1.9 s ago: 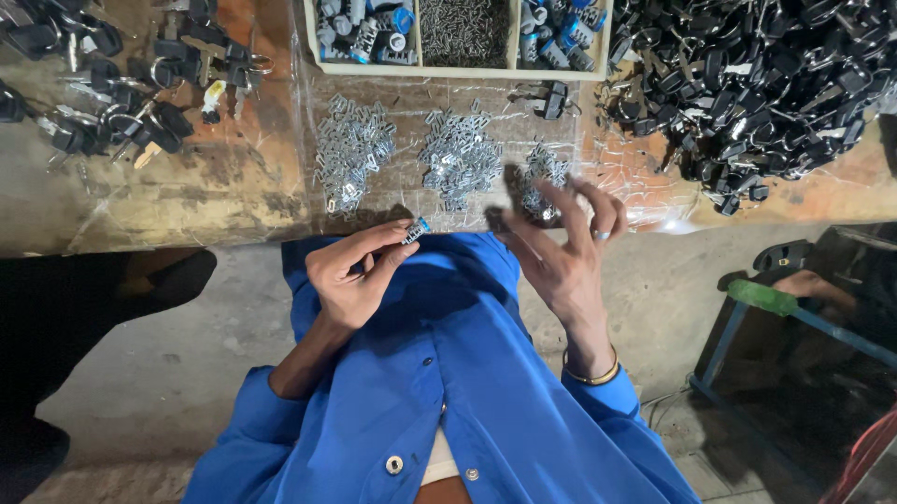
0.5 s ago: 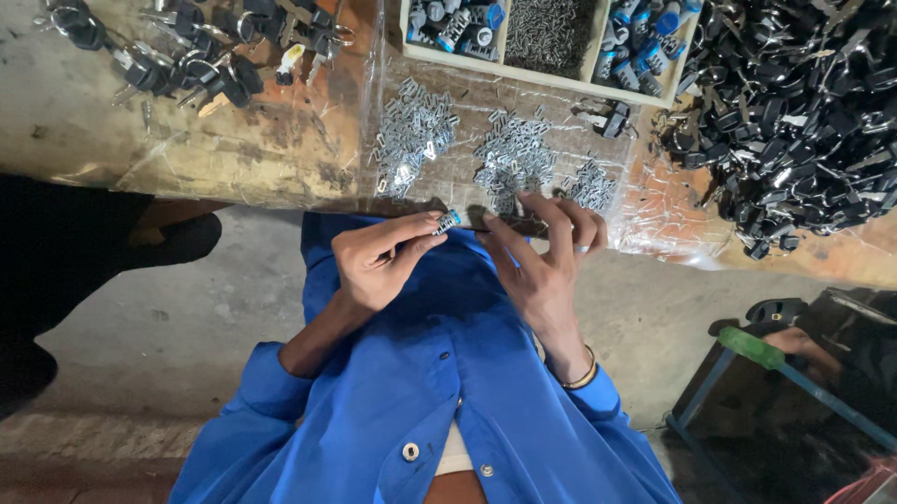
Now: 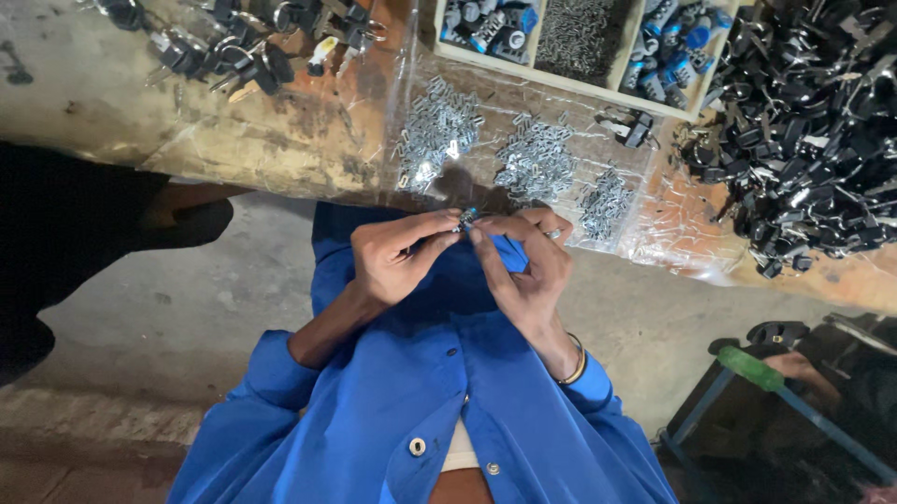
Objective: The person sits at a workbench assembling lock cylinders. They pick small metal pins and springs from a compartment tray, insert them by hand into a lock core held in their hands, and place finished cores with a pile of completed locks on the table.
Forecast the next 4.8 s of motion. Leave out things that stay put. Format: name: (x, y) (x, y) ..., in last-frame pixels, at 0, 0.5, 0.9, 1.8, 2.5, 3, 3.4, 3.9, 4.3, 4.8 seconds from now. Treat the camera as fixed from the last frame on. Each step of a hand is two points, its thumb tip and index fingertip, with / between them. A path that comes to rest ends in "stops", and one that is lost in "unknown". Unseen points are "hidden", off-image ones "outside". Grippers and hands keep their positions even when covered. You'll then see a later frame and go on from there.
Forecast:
blue-capped metal lock core: (465, 220) (411, 211) (403, 213) (414, 209) (366, 209) (414, 213) (447, 238) (469, 233) stops
bunch of black-headed keys: (634, 129) (634, 129) (634, 129) (634, 129) (634, 129) (634, 129) (634, 129) (642, 141) (561, 230) (510, 234)
left hand: (452, 235)/(450, 216) (403, 225)/(394, 215) (397, 227)/(387, 214) (404, 225)/(399, 212) (361, 225)/(347, 212) (403, 228)/(400, 214) (429, 250)/(433, 240) (469, 244)/(466, 222) (467, 232)/(467, 212) (462, 235)/(461, 218)
right hand: (477, 233)/(488, 225) (431, 240)/(434, 215) (439, 221)/(437, 210) (421, 223)/(437, 212) (412, 218)/(407, 212) (418, 227)/(427, 222) (435, 254)/(450, 229) (627, 156)/(660, 140) (535, 236)/(544, 217) (484, 238)/(491, 224)

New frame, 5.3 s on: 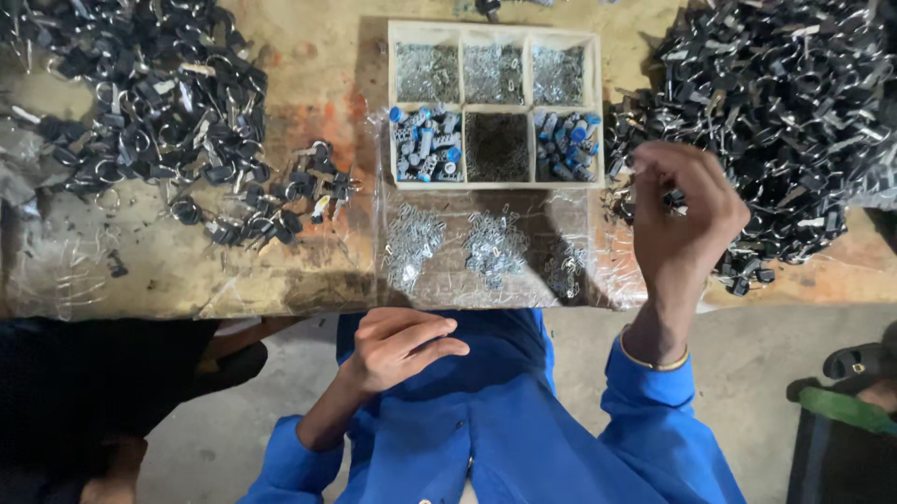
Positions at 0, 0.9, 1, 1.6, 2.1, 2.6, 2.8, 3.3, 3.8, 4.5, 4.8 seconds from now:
blue-capped metal lock core: hidden hidden hidden (555, 129) (481, 142) (477, 126) (471, 121) (465, 108) (477, 104) (474, 116) (477, 105)
bunch of black-headed keys: hidden (646, 215) (654, 218) (661, 218) (612, 198) (566, 197) (561, 194) hidden hidden hidden hidden
blue-capped metal lock core: hidden hidden hidden hidden (455, 148) (435, 149) (429, 148) (423, 140) (429, 133) hidden hidden
left hand: (464, 348)/(448, 325) (545, 153)/(580, 130) (550, 130)/(583, 119) (562, 139)/(556, 121) (495, 150)/(481, 134) (478, 140)/(476, 114) (472, 133)/(470, 105) (462, 121)/(461, 94) (471, 119)/(472, 92) (471, 127)/(466, 108) (469, 121)/(467, 101)
right hand: (640, 169)/(640, 155) (641, 220)/(649, 204) (648, 217)/(653, 204) (655, 202)/(665, 209) (600, 188)/(615, 201) (561, 201)/(574, 190) (544, 190)/(551, 175) (475, 140)/(481, 121) (501, 96)/(514, 92) (487, 114)/(482, 101) (494, 115)/(499, 100)

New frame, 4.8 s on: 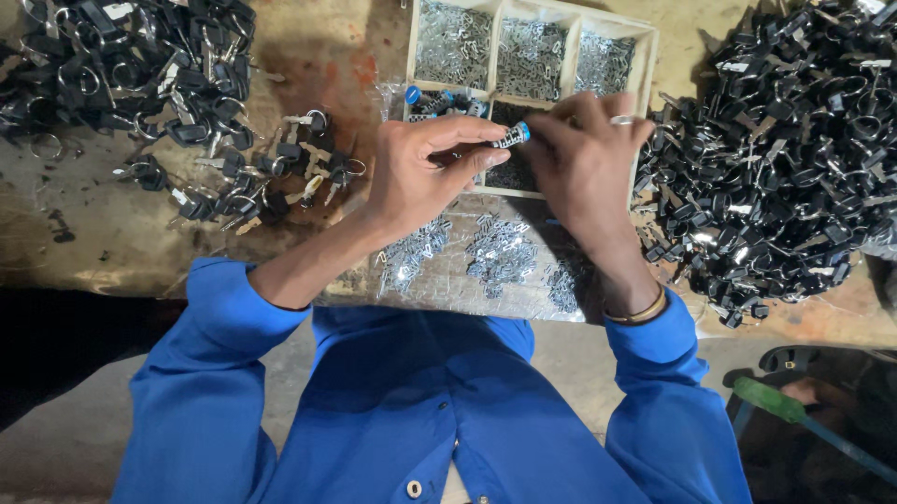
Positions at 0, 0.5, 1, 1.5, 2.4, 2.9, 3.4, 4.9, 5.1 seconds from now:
blue-capped metal lock core: (512, 137) (509, 141) (504, 150) (508, 153) (504, 158) (515, 144) (519, 155) (510, 162) (510, 162)
left hand: (499, 154)/(501, 130) (500, 156)/(501, 132) (502, 161)/(501, 137) (503, 168)/(502, 144) (503, 168)/(504, 143) (495, 152)/(502, 134) (502, 162)/(508, 142) (502, 169)/(502, 153) (499, 168)/(501, 152)
right hand: (525, 139)/(534, 124) (527, 143)/(533, 131) (519, 148)/(520, 137) (520, 160)/(516, 146) (521, 165)/(516, 145) (534, 140)/(539, 131) (534, 133)/(564, 86) (524, 159)/(541, 119) (529, 159)/(542, 114)

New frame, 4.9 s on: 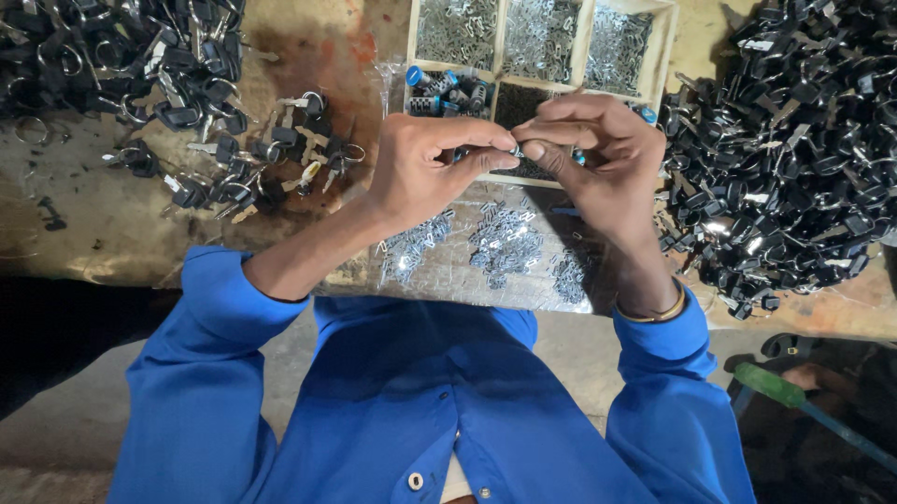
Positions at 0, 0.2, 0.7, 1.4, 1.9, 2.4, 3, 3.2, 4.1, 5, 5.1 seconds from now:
blue-capped metal lock core: (516, 150) (515, 150) (514, 149) (523, 138) (525, 140) (519, 141) (517, 140) (519, 140) (521, 139) (440, 317) (442, 319)
left hand: (507, 157)/(507, 140) (504, 156)/(506, 139) (503, 154)/(505, 139) (502, 151)/(504, 129) (503, 149)/(505, 131) (502, 148)/(504, 131) (501, 146)/(504, 130) (500, 146)/(507, 130) (503, 148)/(500, 131) (432, 327)/(423, 312) (434, 331)/(426, 314)
right hand: (530, 146)/(549, 104) (536, 146)/(550, 98) (532, 143)/(559, 96) (538, 118)/(557, 117) (540, 127)/(535, 122) (531, 136)/(530, 126) (534, 144)/(524, 124) (535, 145)/(523, 121) (594, 228)/(605, 216) (504, 332)/(521, 315) (508, 336)/(516, 326)

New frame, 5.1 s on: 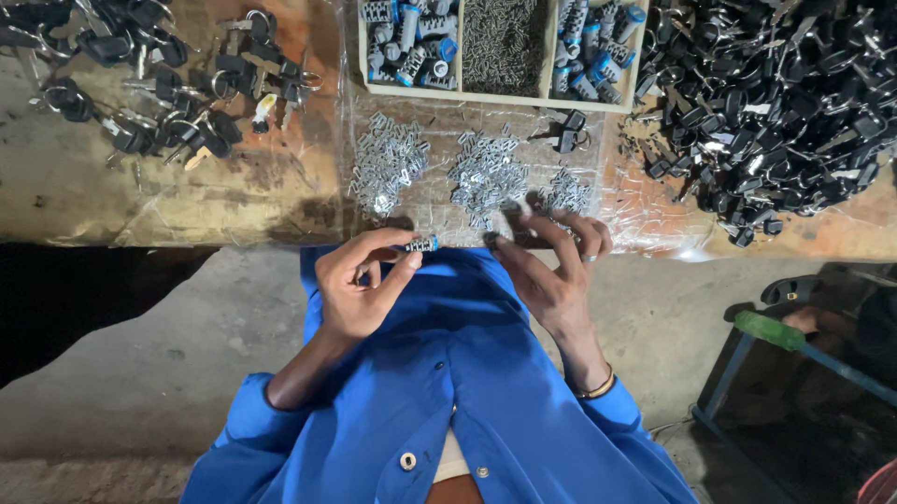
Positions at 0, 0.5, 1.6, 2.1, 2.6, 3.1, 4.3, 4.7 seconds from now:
blue-capped metal lock core: (422, 244) (425, 240) (380, 241) (399, 240) (379, 242) (423, 245) (431, 252) (429, 250)
left hand: (414, 257)/(404, 239) (419, 254)/(411, 234) (376, 258)/(365, 244) (396, 258)/(385, 241) (370, 258)/(360, 246) (415, 263)/(407, 248) (435, 269)/(420, 243) (470, 254)/(474, 234)
right hand: (495, 259)/(501, 245) (460, 256)/(463, 246) (423, 251)/(418, 239) (413, 243)/(420, 239) (395, 259)/(396, 231) (452, 248)/(455, 238) (463, 257)/(470, 235) (470, 257)/(473, 249)

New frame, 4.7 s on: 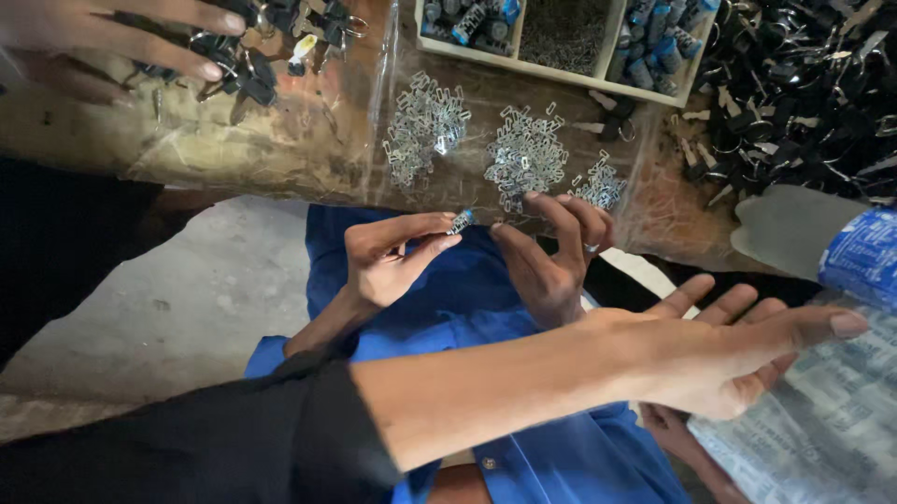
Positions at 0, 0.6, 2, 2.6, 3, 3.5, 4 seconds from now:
blue-capped metal lock core: (460, 223) (469, 221) (477, 223) (482, 230) (465, 226) (467, 219) (470, 216)
left hand: (501, 232)/(511, 211) (457, 238)/(453, 223) (466, 239)/(459, 221) (464, 247)/(468, 233) (455, 242)/(450, 224) (457, 235)/(451, 217) (461, 235)/(455, 215)
right hand: (494, 237)/(501, 229) (476, 235)/(488, 231) (512, 252)/(515, 239) (483, 253)/(490, 241) (504, 242)/(508, 226) (530, 218)/(540, 216) (480, 237)/(483, 225)

